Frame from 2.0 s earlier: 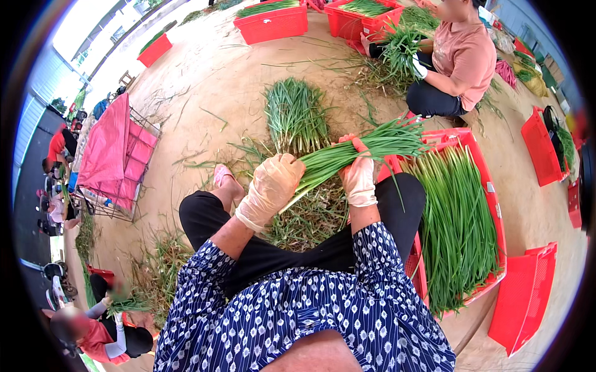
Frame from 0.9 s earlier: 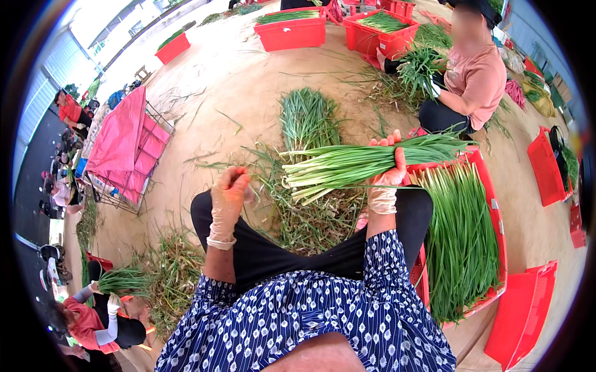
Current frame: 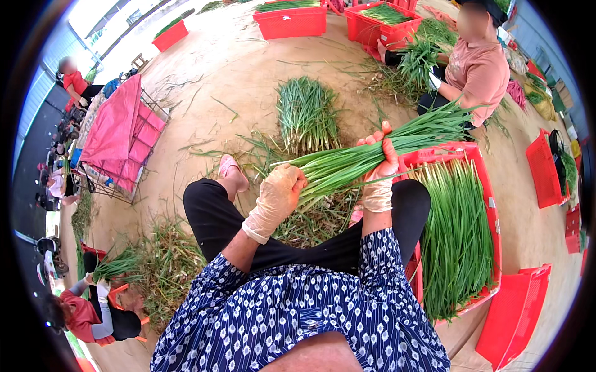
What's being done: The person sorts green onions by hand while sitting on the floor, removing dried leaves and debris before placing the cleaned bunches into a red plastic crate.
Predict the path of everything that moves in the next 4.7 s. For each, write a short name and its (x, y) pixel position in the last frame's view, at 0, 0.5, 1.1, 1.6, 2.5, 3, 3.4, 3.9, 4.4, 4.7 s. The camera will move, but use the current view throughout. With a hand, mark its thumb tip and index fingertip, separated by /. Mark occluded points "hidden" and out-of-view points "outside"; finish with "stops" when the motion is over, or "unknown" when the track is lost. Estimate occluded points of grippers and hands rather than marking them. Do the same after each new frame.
bunch of cleaned green onions: (372, 154) (372, 155) (364, 127) (327, 131) (311, 135) (306, 141) (304, 141) (304, 140) (304, 139) (312, 140)
left hand: (301, 181)/(300, 180) (250, 185)/(243, 175) (327, 206)/(320, 174) (303, 138)/(297, 127) (287, 130)/(287, 132) (246, 113)/(246, 107) (281, 113)/(276, 102) (282, 119)/(275, 115) (275, 114)/(268, 113) (227, 97)/(232, 98)
right hand: (388, 140)/(385, 123) (392, 142)/(389, 125) (339, 158)/(332, 135) (312, 176)/(307, 159) (303, 185)/(299, 170) (302, 183)/(300, 169) (301, 185)/(300, 172) (301, 184)/(299, 170) (301, 182)/(300, 170) (305, 179)/(304, 166)

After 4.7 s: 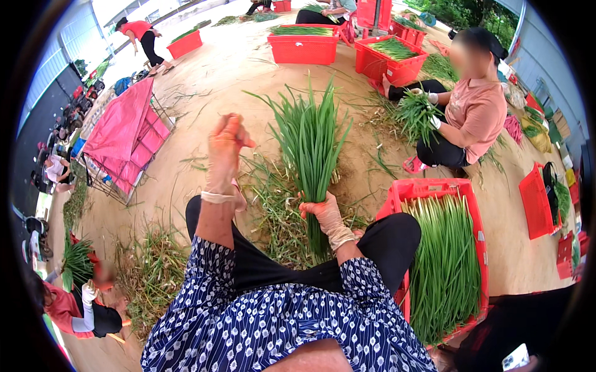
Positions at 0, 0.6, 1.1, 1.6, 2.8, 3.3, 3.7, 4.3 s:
bunch of cleaned green onions: (313, 169) (305, 173) (301, 176) (305, 177) (307, 174) (305, 176) (298, 179) (293, 184)
left hand: (240, 119)/(244, 121) (310, 183)/(300, 165) (299, 182)/(300, 167) (303, 176)/(304, 164) (190, 121)/(190, 108) (241, 120)/(243, 106) (228, 96)/(236, 94) (236, 93)/(242, 90)
right hand: (303, 206)/(303, 193) (294, 212)/(298, 193) (293, 212)/(291, 200) (302, 212)/(294, 200) (303, 215)/(297, 204) (304, 219)/(299, 208) (300, 224)/(294, 213) (297, 225)/(293, 215)

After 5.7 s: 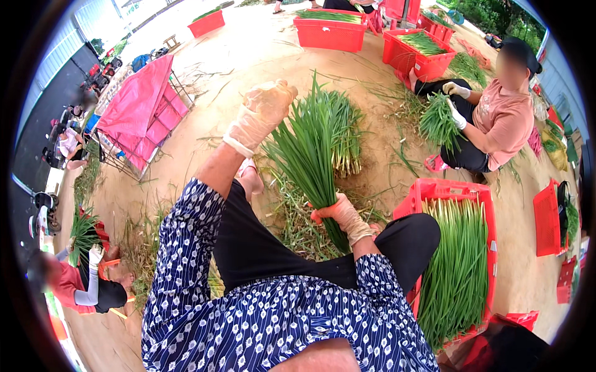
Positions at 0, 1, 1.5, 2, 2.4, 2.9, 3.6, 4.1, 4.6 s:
bunch of cleaned green onions: (315, 171) (373, 185) (362, 191) (363, 194) (371, 182) (373, 190) (380, 186) (390, 189) (409, 194)
left hand: (281, 88)/(291, 86) (322, 223)/(325, 181) (334, 201)/(338, 199) (312, 205)/(312, 187) (318, 226)/(321, 206) (295, 213)/(292, 205) (308, 189)/(299, 164) (333, 209)/(314, 168) (293, 187)/(299, 181)
right hand: (315, 214)/(312, 202) (388, 175)/(386, 159) (381, 174)/(375, 159) (389, 175)/(378, 157) (393, 177)/(379, 153) (401, 176)/(405, 157) (409, 179)/(415, 158) (408, 181)/(414, 160) (440, 192)/(451, 173)

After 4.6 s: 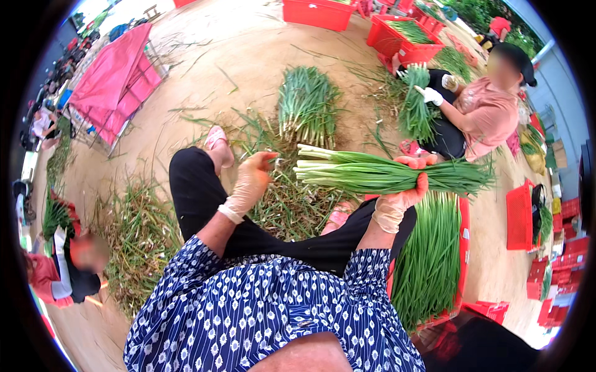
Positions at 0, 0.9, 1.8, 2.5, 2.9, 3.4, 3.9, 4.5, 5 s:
bunch of cleaned green onions: (389, 176) (420, 247) (410, 265) (399, 257) hidden hidden hidden hidden hidden
bunch of untrimmed green onions: hidden hidden hidden hidden hidden hidden (290, 103) (278, 110) (282, 108)
left hand: (267, 162)/(273, 155) (279, 185)/(284, 180) (404, 209)/(412, 205) (386, 215)/(384, 208) (391, 217)/(388, 208) (365, 166)/(365, 152) (282, 129)/(275, 117) (269, 138)/(266, 137) (270, 134)/(269, 133)
right hand: (423, 178)/(435, 160) (439, 251)/(444, 249) (393, 241)/(393, 232) (379, 262)/(402, 247) (395, 267)/(415, 257) (423, 262)/(437, 258) (393, 200)/(403, 195) (391, 205)/(402, 200) (390, 207)/(400, 203)

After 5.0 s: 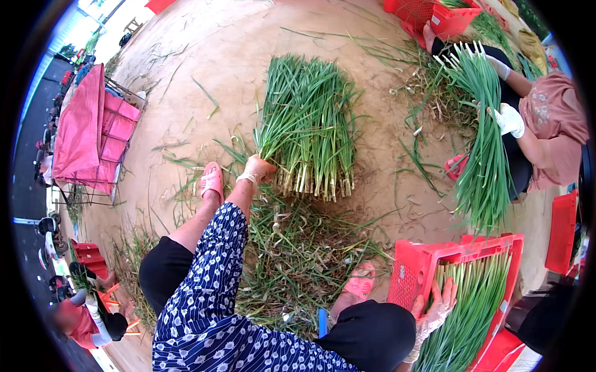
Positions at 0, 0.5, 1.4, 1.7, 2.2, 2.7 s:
bunch of untrimmed green onions: (278, 128) (277, 117) (258, 93) (291, 109) (349, 220) (348, 243)
left hand: (269, 169)/(267, 166) (264, 156)/(261, 152) (214, 142)/(215, 130) (208, 144)/(216, 119) (245, 232)/(272, 206) (257, 293)/(280, 275)
right hand: (422, 295)/(437, 284) (421, 295)/(436, 284) (420, 294)/(434, 282) (371, 294)/(375, 264) (379, 248)/(335, 218) (387, 235)/(353, 203)

